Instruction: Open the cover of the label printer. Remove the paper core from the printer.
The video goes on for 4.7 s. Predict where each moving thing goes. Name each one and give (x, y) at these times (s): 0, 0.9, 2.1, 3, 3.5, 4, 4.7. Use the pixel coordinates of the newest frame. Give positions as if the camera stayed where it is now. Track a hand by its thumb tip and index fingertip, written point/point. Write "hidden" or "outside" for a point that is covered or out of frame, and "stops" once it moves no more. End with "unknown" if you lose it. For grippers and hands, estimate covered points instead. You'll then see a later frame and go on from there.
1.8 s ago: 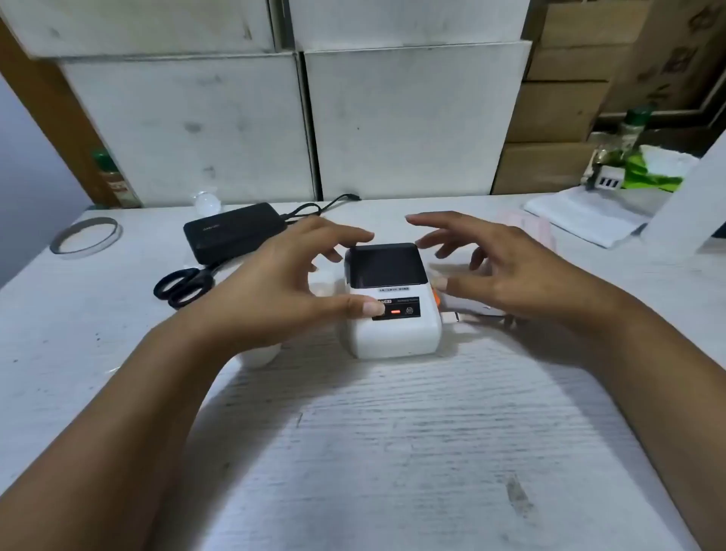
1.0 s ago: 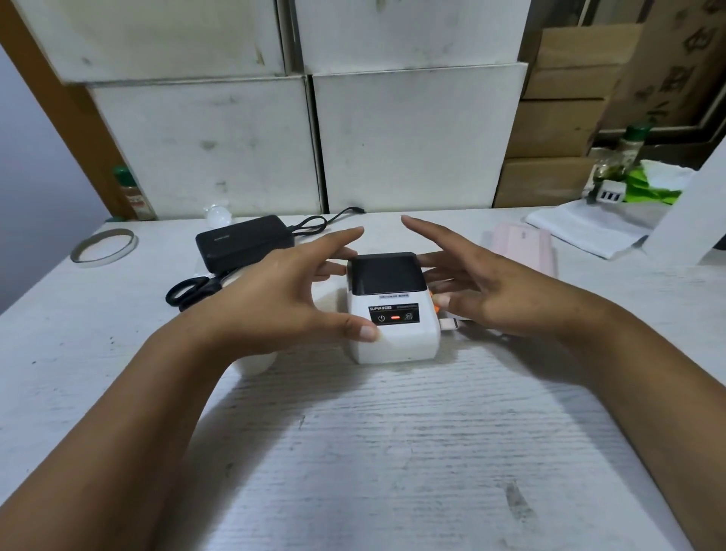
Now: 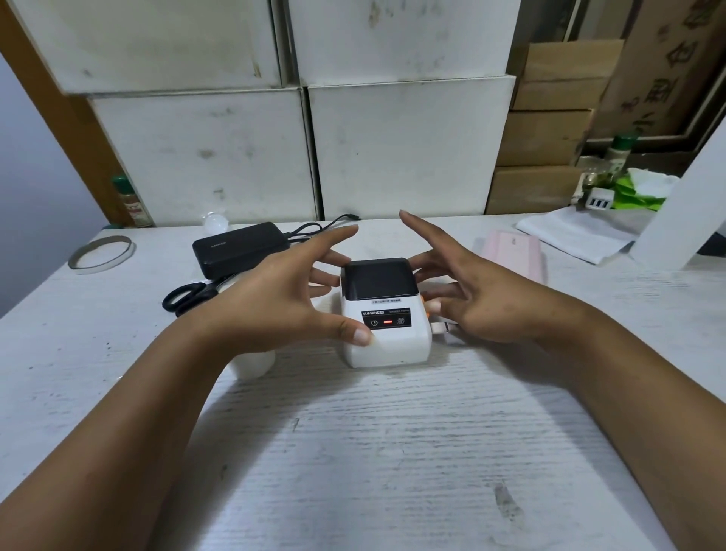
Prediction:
white label printer with black cover: (385, 314) (384, 312) (385, 305) (384, 307) (385, 306) (388, 298) (385, 305)
left hand: (368, 344)/(365, 227) (340, 295)/(353, 261) (364, 297)/(369, 290) (362, 294)/(370, 292) (364, 294)/(366, 292) (383, 268)/(386, 259) (392, 279)/(382, 284)
right hand: (431, 301)/(401, 214) (421, 283)/(405, 225) (401, 205)/(395, 248) (400, 288)/(377, 249) (404, 287)/(374, 249) (408, 277)/(379, 242) (402, 283)/(378, 250)

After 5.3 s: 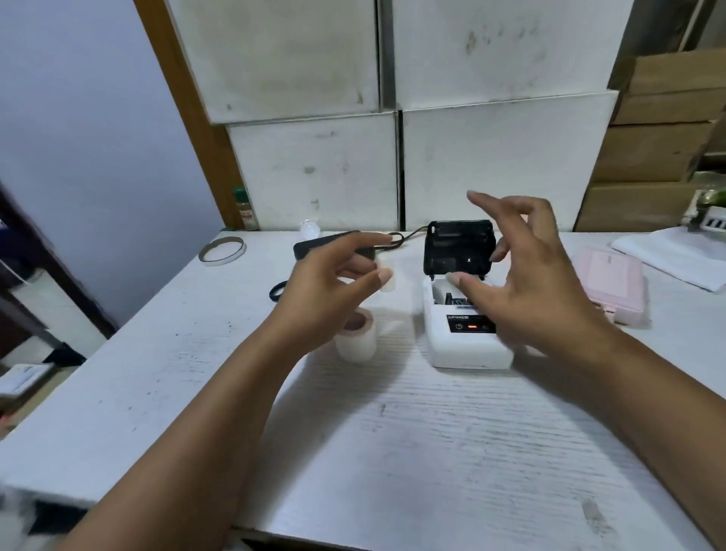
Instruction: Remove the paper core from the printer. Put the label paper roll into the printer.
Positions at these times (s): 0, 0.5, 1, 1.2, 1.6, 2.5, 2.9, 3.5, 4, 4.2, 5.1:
small white paper core: (385, 273) (327, 293) hidden hidden hidden hidden (330, 293) stops
white label paper roll: (355, 335) (355, 335) (355, 335) (353, 336) (383, 319) (441, 255) (472, 243) (452, 226) (461, 231) (468, 245) (461, 256)
left hand: (385, 272)/(389, 245) (330, 295)/(329, 285) (354, 290)/(348, 249) (383, 347)/(382, 290) (395, 339)/(395, 300) (455, 277)/(449, 231) (472, 255)/(453, 204) (436, 252)/(434, 211) (469, 274)/(429, 230) (455, 250)/(440, 201) (446, 243)/(440, 243)
right hand: (454, 278)/(468, 197) (431, 310)/(411, 262) (436, 300)/(408, 273) (420, 311)/(391, 291) (415, 305)/(390, 283) (463, 237)/(445, 243) (471, 249)/(466, 227) (453, 265)/(457, 237) (479, 241)/(466, 230) (482, 242)/(465, 226) (476, 253)/(461, 243)

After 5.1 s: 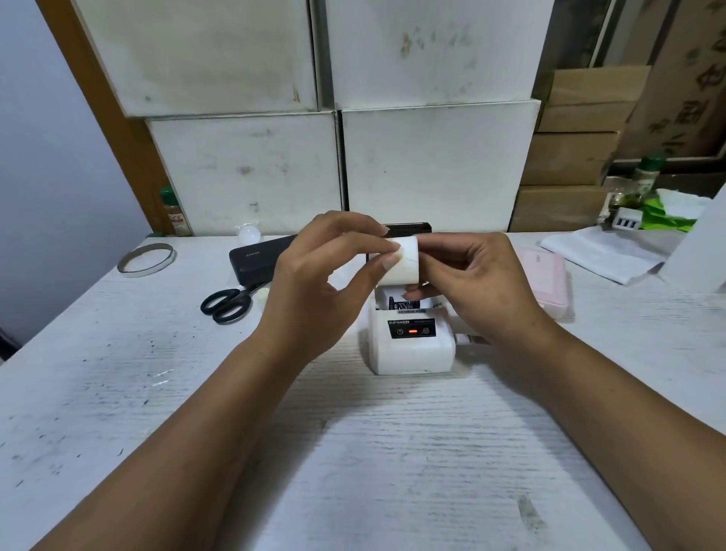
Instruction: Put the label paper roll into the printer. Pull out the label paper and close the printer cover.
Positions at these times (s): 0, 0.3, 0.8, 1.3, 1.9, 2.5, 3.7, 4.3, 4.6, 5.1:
white label paper roll: (397, 260) (391, 265) (391, 268) (390, 260) (398, 274) (393, 276) (392, 294) stops
left hand: (383, 247)/(378, 247) (368, 237)/(370, 237) (403, 284)/(401, 240) (387, 273)/(389, 241) (404, 282)/(400, 249) (399, 283)/(398, 252) (405, 299)/(394, 273) (393, 294)/(388, 278) (389, 287)/(387, 278) (387, 272)/(392, 267)
right hand: (415, 256)/(400, 246) (408, 256)/(396, 248) (410, 257)/(398, 245) (421, 253)/(403, 245) (404, 297)/(430, 281) (412, 297)/(436, 278) (419, 301)/(433, 276) (417, 298)/(432, 281) (382, 286)/(421, 275) (398, 285)/(429, 269)

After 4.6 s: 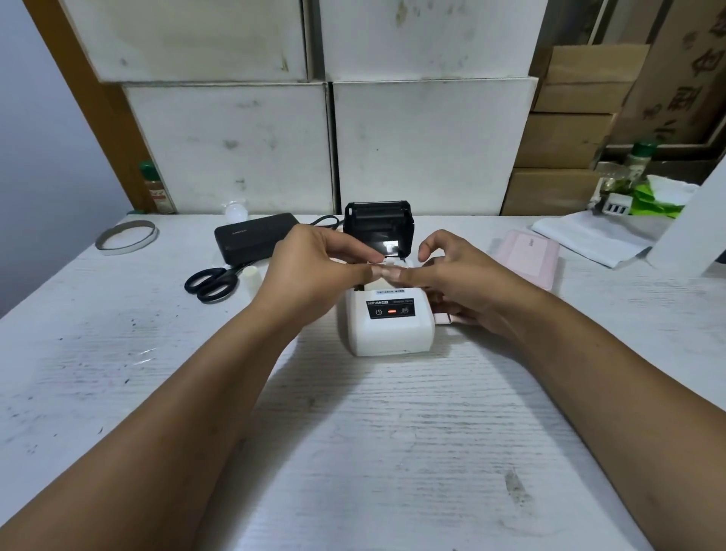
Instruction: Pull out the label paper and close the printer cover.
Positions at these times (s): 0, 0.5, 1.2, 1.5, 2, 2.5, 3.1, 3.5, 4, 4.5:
left hand: (382, 269)/(381, 259) (381, 253)/(386, 248) (389, 255)/(392, 243) (391, 247)/(394, 230) (394, 260)/(399, 236) (368, 241)/(375, 232) (380, 293)/(387, 271) (374, 255)/(391, 260) (336, 282)/(386, 270) (360, 269)/(388, 265)
right hand: (376, 267)/(416, 257) (391, 267)/(423, 251) (388, 274)/(419, 254) (389, 266)/(421, 253) (388, 266)/(415, 255) (394, 275)/(412, 261) (411, 273)/(414, 261) (396, 281)/(409, 262) (395, 268)/(415, 256) (394, 267)/(412, 258)

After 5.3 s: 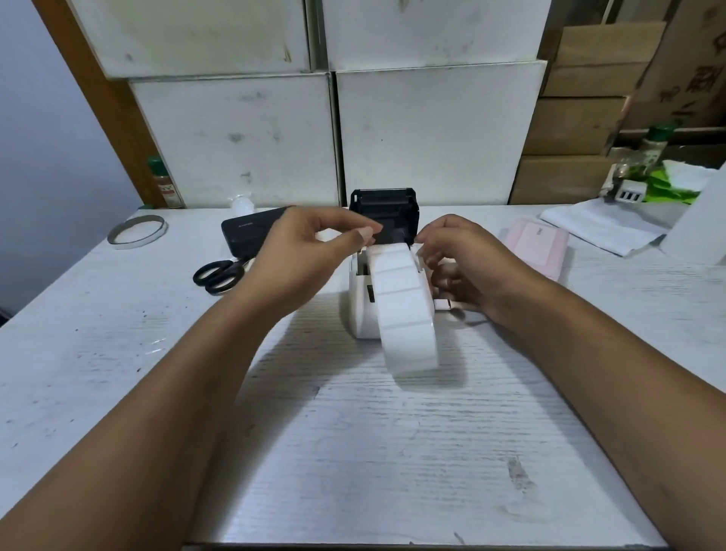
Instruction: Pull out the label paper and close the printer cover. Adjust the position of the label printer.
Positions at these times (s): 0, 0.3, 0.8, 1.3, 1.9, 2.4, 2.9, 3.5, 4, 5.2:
white label paper roll: (390, 259) (392, 261) (387, 273) stops
left hand: (363, 229)/(375, 229) (388, 257)/(387, 259) (302, 225)/(333, 225) (367, 243)/(370, 234) (369, 254)/(368, 235) (361, 238)/(363, 222) (358, 239)/(362, 228) (338, 208)/(348, 191) (328, 195)/(349, 182) (328, 197)/(343, 207)
right hand: (418, 251)/(419, 241) (428, 191)/(414, 188) (429, 185)/(413, 202) (395, 242)/(411, 237) (394, 246)/(419, 241) (405, 234)/(407, 235) (401, 275)/(393, 234) (427, 236)/(415, 206) (423, 211)/(411, 195) (422, 208)/(409, 234)

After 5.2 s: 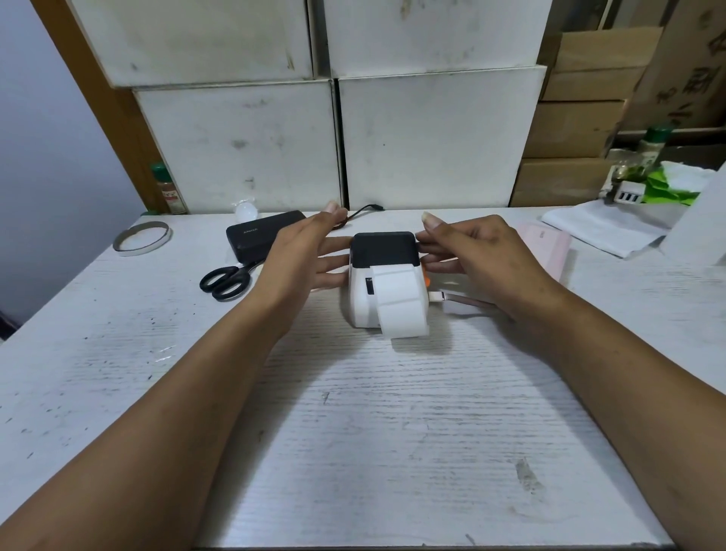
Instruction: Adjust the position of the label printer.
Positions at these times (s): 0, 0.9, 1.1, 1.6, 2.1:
left hand: (333, 204)/(347, 213) (358, 326)/(359, 217) (363, 327)/(360, 219) (371, 316)/(377, 210) (370, 314)/(379, 215)
right hand: (426, 214)/(413, 239) (435, 277)/(395, 246) (437, 277)/(396, 243) (439, 260)/(415, 220) (420, 275)/(402, 219)

